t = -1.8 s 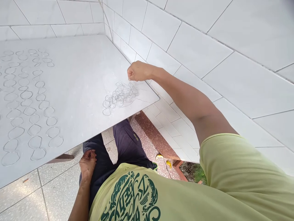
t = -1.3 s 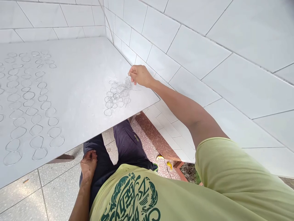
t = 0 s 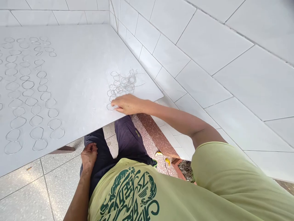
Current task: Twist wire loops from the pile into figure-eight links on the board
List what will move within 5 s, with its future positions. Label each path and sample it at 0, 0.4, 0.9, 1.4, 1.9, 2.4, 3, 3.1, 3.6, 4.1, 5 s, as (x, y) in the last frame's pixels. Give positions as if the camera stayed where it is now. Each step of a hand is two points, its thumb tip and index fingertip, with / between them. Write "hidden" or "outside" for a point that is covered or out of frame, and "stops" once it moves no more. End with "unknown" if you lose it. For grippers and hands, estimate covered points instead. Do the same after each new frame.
thin wire loop: (111, 104) (113, 109) (118, 112) (121, 110) (122, 105) (120, 104) (114, 101) (114, 101) (114, 100) (101, 109) (91, 120)
left hand: (95, 144)/(96, 145) (98, 146)/(99, 146) (110, 137)/(111, 137) (115, 99)/(114, 104) (114, 100)/(115, 103) (113, 100)/(115, 102) (110, 98)/(111, 99) (109, 98)/(110, 98) (106, 101)/(108, 98) (99, 109)/(104, 110) (95, 117)/(96, 119)
right hand: (117, 108)/(115, 108) (116, 120)/(117, 118) (122, 119)/(123, 123) (126, 119)/(127, 122) (130, 109)/(128, 106) (128, 106)/(128, 106) (121, 102)/(122, 101) (120, 101)/(121, 101) (122, 99)/(123, 100) (111, 110)/(112, 110) (101, 119)/(101, 119)

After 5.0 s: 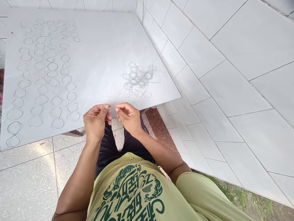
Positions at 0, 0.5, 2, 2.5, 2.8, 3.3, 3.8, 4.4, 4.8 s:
thin wire loop: (106, 107) (108, 107) (80, 57) (77, 52) (76, 51) (75, 52) (74, 46) stops
left hand: (110, 106)/(110, 108) (104, 103)/(109, 105) (98, 142)/(97, 138) (96, 141)/(96, 138) (99, 142)/(99, 140) (101, 143)/(102, 142) (103, 142)/(102, 140) (112, 137)/(111, 135) (112, 141)/(111, 140)
right hand: (115, 109)/(115, 109) (118, 108)/(118, 108) (86, 54)/(85, 53) (84, 54)/(83, 54) (87, 59)/(83, 56) (80, 57)/(76, 52) (109, 49)/(109, 51) (156, 81)/(154, 80) (157, 80)/(157, 82)

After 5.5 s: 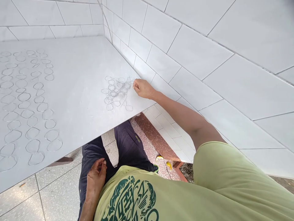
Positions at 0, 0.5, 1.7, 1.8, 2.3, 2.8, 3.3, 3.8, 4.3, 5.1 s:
thin wire loop: hidden hidden (112, 74) (112, 74) (106, 66) (108, 78) (114, 84) (111, 85) (110, 86) (112, 84)
left hand: (105, 162)/(105, 161) (106, 161)/(106, 160) (106, 161)/(107, 160) (106, 161)/(107, 160) (103, 149)/(102, 145) (108, 88)/(99, 79) (112, 87)/(108, 82) (111, 86)/(108, 85) (111, 86)/(112, 85) (110, 85)/(113, 88)
right hand: (135, 88)/(135, 90) (132, 87)/(132, 88) (117, 66)/(117, 66) (116, 64)/(115, 65) (112, 61)/(115, 59) (113, 73)/(117, 73) (114, 77)/(120, 77) (110, 80)/(116, 80) (109, 77)/(115, 78) (112, 78)/(117, 76)

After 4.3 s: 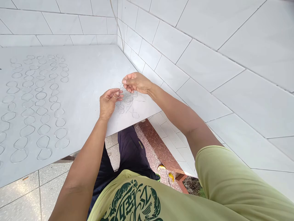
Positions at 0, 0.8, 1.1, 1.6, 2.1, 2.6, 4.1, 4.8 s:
thin wire loop: (119, 91) (122, 89) (121, 88) (117, 93) (125, 85) (112, 95) (98, 126) (99, 129)
left hand: (120, 91)/(120, 90) (120, 90)/(122, 92) (123, 92)/(125, 94) (117, 90)/(118, 94) (122, 97)/(124, 96) (106, 95)/(112, 98) (97, 124)/(98, 123) (97, 132)/(98, 125)
right hand: (119, 83)/(125, 84) (121, 84)/(126, 81) (118, 82)/(124, 77) (119, 94)/(124, 93) (131, 80)/(131, 84) (118, 95)/(118, 99) (101, 125)/(103, 130) (99, 129)/(106, 137)

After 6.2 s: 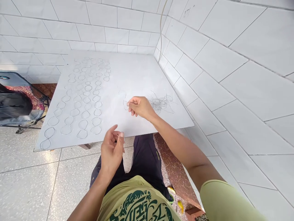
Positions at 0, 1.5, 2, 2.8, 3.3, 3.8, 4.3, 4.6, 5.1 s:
thin wire loop: (124, 100) (107, 91) (109, 85) stops
thin wire loop: hidden hidden hidden (166, 122) (164, 127) (138, 130) (126, 126) (111, 101) (108, 102)
left hand: (123, 134)/(118, 126) (124, 154)/(123, 148) (123, 155)/(120, 149) (132, 152)/(129, 146) (138, 149)/(135, 144) (139, 133)/(139, 134) (124, 129)/(123, 128) (124, 147)/(123, 143) (121, 151)/(120, 147)
right hand: (126, 105)/(128, 108) (111, 88)/(109, 89) (116, 85)/(118, 87) (168, 130)/(166, 130) (170, 129)/(169, 132) (143, 136)/(143, 139) (130, 128)/(133, 134) (116, 104)/(117, 107) (111, 103)/(112, 101)

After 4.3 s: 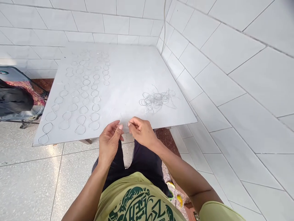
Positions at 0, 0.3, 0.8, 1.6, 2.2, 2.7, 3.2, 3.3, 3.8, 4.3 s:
tangled pile of wire loops: (156, 99) (156, 99) (156, 99) (156, 99) (156, 99) (156, 99) (156, 99) (154, 100) (156, 96) (163, 93)
thin wire loop: (124, 122) (109, 96) (107, 97) (107, 90) stops
left hand: (122, 125)/(121, 124) (122, 144)/(121, 139) (120, 148)/(119, 143) (126, 150)/(123, 147) (125, 152)/(122, 148) (126, 152)/(123, 149) (127, 153)/(124, 150) (128, 153)/(126, 150) (124, 155)/(122, 152) (127, 155)/(125, 152)
right hand: (128, 124)/(131, 131) (114, 100)/(115, 102) (110, 98)/(111, 96) (169, 85)/(171, 87) (173, 107)/(172, 106) (175, 104)/(175, 105) (171, 103)/(171, 104) (163, 99)/(165, 101) (166, 90)/(166, 92) (175, 92)/(176, 94)

